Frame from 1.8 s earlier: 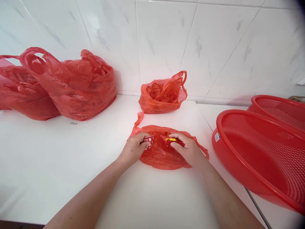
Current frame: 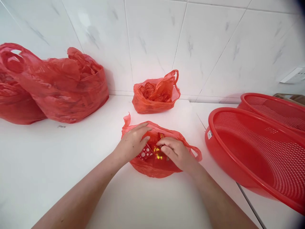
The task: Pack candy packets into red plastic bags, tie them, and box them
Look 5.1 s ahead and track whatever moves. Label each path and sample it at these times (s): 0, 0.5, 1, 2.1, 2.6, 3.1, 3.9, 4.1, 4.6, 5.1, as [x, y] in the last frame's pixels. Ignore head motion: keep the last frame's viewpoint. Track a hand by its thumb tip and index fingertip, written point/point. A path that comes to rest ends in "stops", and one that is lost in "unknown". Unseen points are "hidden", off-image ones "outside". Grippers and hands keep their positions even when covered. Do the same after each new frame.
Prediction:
small red candy with white label: [171, 148] [171, 148] [174, 145] [157, 142] [159, 142] [152, 136] [149, 136] [149, 135] stops
left hand: [146, 136]/[153, 130] [147, 137]/[153, 131] [163, 161]/[166, 156] [156, 144]/[155, 134] [159, 147]/[156, 133] [150, 137]/[152, 138] [147, 134]/[148, 137] [147, 134]/[148, 135] [148, 135]/[149, 131] [145, 136]/[148, 131]
right hand: [161, 147]/[157, 147] [173, 138]/[167, 133] [176, 149]/[169, 146] [160, 144]/[160, 147] [163, 140]/[168, 148] [169, 135]/[166, 134] [168, 141]/[160, 136] [169, 137]/[163, 134] stops

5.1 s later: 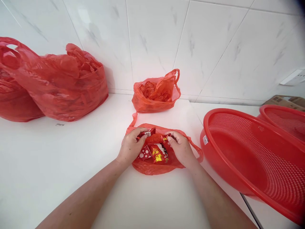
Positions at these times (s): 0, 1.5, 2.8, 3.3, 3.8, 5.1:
red candy packet with bride and groom: [159, 153] [159, 153] [161, 149] [161, 148] [159, 149] [173, 141]
red candy packet with white dots: [145, 153] [145, 153] [149, 149] [143, 136] [144, 138] [149, 141]
left hand: [145, 135]/[148, 131] [147, 136]/[154, 133] [151, 158]/[149, 147] [147, 137]/[147, 128] [148, 136]/[147, 129] [150, 143]/[154, 136]
right hand: [169, 136]/[165, 136] [163, 141]/[161, 143] [158, 161]/[155, 142] [154, 155]/[156, 140] [160, 151]/[157, 140] [170, 138]/[171, 132]

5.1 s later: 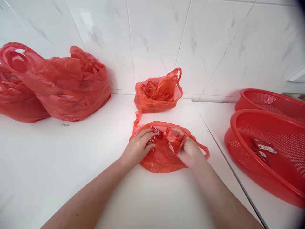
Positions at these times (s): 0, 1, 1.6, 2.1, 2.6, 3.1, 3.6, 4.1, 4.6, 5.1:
red candy packet with bride and groom: [176, 141] [162, 143] [162, 144] [160, 141] [169, 134] [158, 137] [160, 136] [159, 133] [157, 136] [156, 142]
left hand: [153, 143]/[157, 136] [156, 147]/[158, 145] [161, 149]/[161, 142] [156, 142]/[153, 147] [163, 154]/[163, 141] [157, 143]/[158, 133] [159, 141]/[157, 130] [157, 140]/[155, 141] [157, 141]/[156, 141] [159, 143]/[158, 143]
right hand: [173, 138]/[174, 132] [161, 146]/[161, 139] [162, 145]/[163, 145] [160, 147]/[159, 143] [166, 138]/[167, 140] [162, 143]/[164, 145] [162, 143]/[159, 137] [161, 143]/[160, 140] [160, 145]/[158, 141] [159, 148]/[156, 144]

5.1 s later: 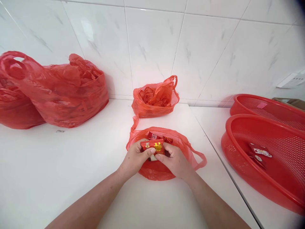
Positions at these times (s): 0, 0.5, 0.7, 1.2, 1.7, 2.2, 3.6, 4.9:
red candy packet with bride and groom: [153, 149] [156, 152] [157, 149] [158, 153] [158, 155] [160, 152] [158, 143] [159, 144]
left hand: [156, 150]/[155, 149] [159, 156]/[154, 155] [159, 156]/[157, 149] [160, 156]/[159, 156] [156, 150]/[154, 154] [159, 154]/[159, 153] [157, 151]/[156, 152] unknown

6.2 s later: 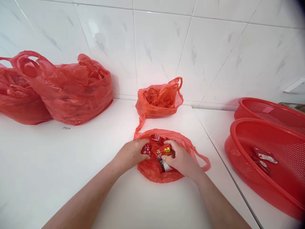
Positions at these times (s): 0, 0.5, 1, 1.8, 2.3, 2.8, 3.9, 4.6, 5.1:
thin red plastic bag with a few candies: [163, 156] [163, 156] [163, 156] [163, 153] [170, 147] [163, 154] [166, 164] [164, 174] [166, 175]
red candy packet with bride and groom: [165, 158] [165, 160] [165, 160] [165, 160] [162, 158] [159, 156] hidden hidden hidden
red candy packet with white dots: [146, 149] [149, 144] [155, 149] [153, 148] hidden hidden hidden hidden hidden
left hand: [146, 155]/[152, 148] [146, 145]/[154, 141] [149, 143]/[152, 134] [138, 135]/[138, 130] [119, 125]/[125, 116] [151, 159]/[155, 137] [148, 139]/[153, 138] [161, 158]/[158, 156] [161, 156]/[166, 155]
right hand: [165, 155]/[164, 144] [176, 144]/[169, 139] [174, 143]/[169, 140] [189, 146]/[191, 151] [230, 134]/[212, 121] unknown

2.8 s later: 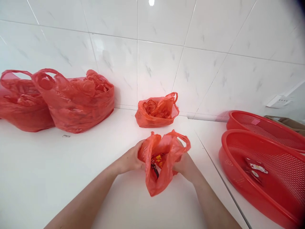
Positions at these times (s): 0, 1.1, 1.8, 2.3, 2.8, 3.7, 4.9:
thin red plastic bag with a few candies: [161, 162] [163, 170] [161, 181] [163, 182] [163, 178] [167, 176] [171, 177]
left hand: [149, 166]/[154, 145] [147, 147]/[152, 146] [159, 166]/[156, 163] [159, 164]/[163, 163] [157, 156]/[161, 155] [154, 161]/[165, 158] [170, 188]/[174, 162]

